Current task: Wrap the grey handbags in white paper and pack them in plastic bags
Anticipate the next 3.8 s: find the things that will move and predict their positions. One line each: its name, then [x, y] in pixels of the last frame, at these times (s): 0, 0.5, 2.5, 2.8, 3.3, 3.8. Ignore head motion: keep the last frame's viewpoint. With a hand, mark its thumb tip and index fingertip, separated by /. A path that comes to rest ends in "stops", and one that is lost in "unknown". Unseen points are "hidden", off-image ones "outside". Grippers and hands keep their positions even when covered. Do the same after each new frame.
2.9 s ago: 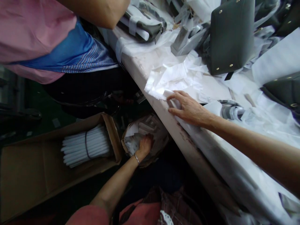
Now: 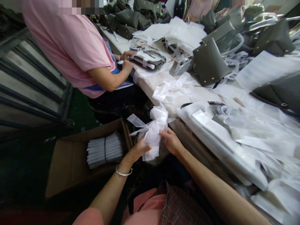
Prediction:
bundle of white paper strips: [153, 132] [150, 136] [155, 122] [152, 121] [151, 116] [150, 114]
left hand: [151, 146]/[154, 135] [157, 148]/[157, 143] [160, 138]/[159, 131] [147, 138]/[147, 130] [138, 138]/[140, 125] [138, 131]/[137, 125]
right hand: [159, 132]/[158, 127] [159, 128]/[154, 124] [157, 107]/[162, 96] [166, 93]/[166, 93] [173, 93]/[174, 92] [171, 94]/[172, 93]

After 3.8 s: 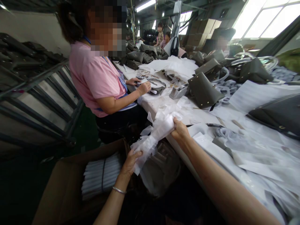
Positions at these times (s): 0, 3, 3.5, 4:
bundle of white paper strips: [154, 136] [208, 142] stops
open bag of white wrapping pieces: [159, 170] [159, 164] stops
left hand: [142, 155]/[141, 148] [157, 173]/[156, 176] [150, 174]/[150, 171] [163, 189]/[160, 188]
right hand: [173, 119]/[174, 117] [172, 129]/[171, 130] stops

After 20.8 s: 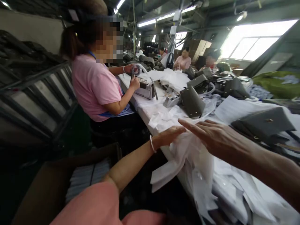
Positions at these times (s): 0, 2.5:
bundle of white paper strips: [195, 156] [274, 213]
right hand: [204, 134]/[181, 121] [248, 169]/[252, 163]

